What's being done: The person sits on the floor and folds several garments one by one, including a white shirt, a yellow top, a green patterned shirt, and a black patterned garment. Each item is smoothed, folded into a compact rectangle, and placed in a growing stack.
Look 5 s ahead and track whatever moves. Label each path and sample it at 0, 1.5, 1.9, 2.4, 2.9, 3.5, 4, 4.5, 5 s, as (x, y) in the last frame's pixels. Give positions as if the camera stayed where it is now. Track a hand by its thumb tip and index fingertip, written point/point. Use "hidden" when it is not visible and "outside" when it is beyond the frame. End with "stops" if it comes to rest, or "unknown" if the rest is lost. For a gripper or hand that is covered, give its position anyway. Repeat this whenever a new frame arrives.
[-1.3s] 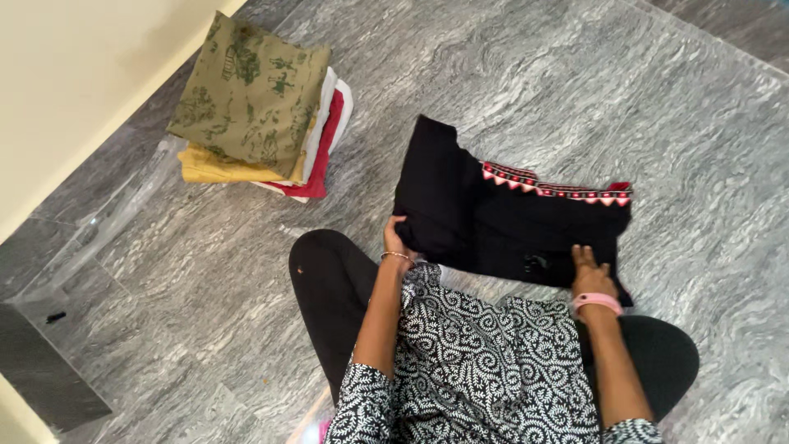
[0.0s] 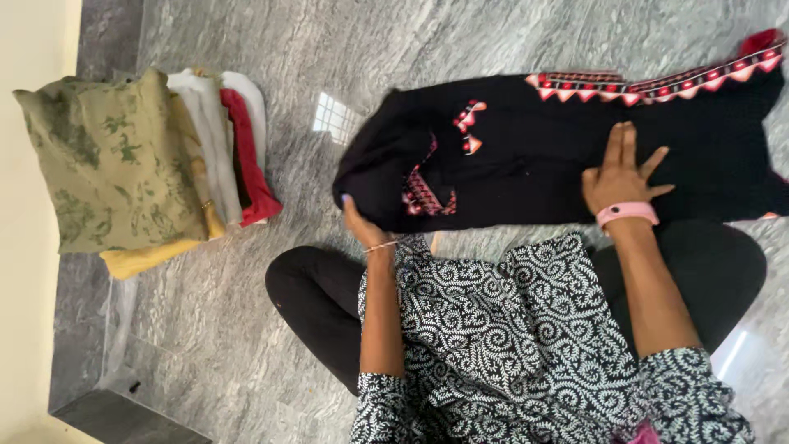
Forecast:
black garment with red patterned trim: (561, 154) (554, 159) (527, 163) (517, 158) (549, 166) (564, 157) (557, 160) (559, 163) (552, 161)
left hand: (353, 197)/(365, 187) (439, 162)/(429, 146) (256, 235)/(261, 210) (266, 228)/(285, 191) (260, 231)/(278, 193) (287, 205)/(297, 186) (386, 192)/(366, 165) (430, 234)/(422, 174) (311, 181)/(324, 169)
right hand: (592, 173)/(621, 128) (646, 167)/(690, 125) (638, 168)/(675, 130) (532, 149)/(570, 114) (610, 137)/(668, 116) (493, 201)/(523, 165) (478, 216)/(498, 179) stops

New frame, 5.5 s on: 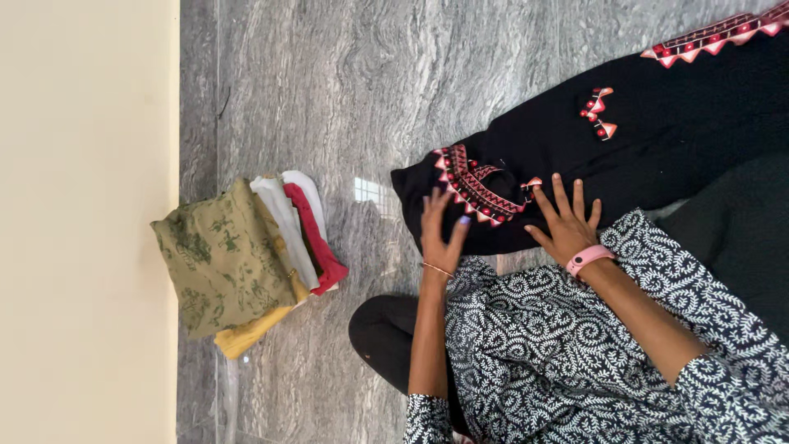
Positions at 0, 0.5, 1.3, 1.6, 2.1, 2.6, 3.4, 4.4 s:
left hand: (462, 225)/(447, 200) (446, 232)/(417, 200) (440, 221)/(399, 200) (460, 224)/(422, 204) (447, 232)/(438, 194) (440, 238)/(426, 194) (461, 245)/(409, 195) (477, 217)/(443, 194)
right hand: (527, 230)/(535, 187) (527, 228)/(538, 183) (486, 171)/(493, 167) (540, 163)/(546, 145) (475, 241)/(478, 196) (474, 236)/(481, 196) (472, 246)/(458, 218) (491, 252)/(476, 237)

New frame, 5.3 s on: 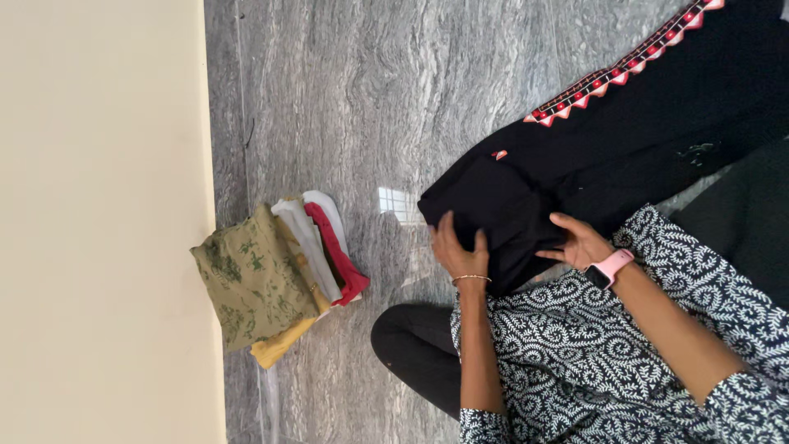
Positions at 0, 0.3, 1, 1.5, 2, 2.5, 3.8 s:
black garment with red patterned trim: (592, 154) (590, 156) (592, 155) (585, 155) (586, 156) (590, 156) (559, 161)
left hand: (482, 231)/(449, 209) (527, 252)/(464, 204) (518, 257)/(467, 206) (517, 246)/(465, 209) (508, 260)/(466, 218) (487, 252)/(430, 236) (482, 196)/(466, 179)
right hand: (554, 219)/(540, 217) (547, 235)/(539, 200) (499, 241)/(496, 202) (506, 209)/(510, 166) (487, 219)/(490, 178) (502, 243)/(505, 207) (513, 214)/(494, 203)

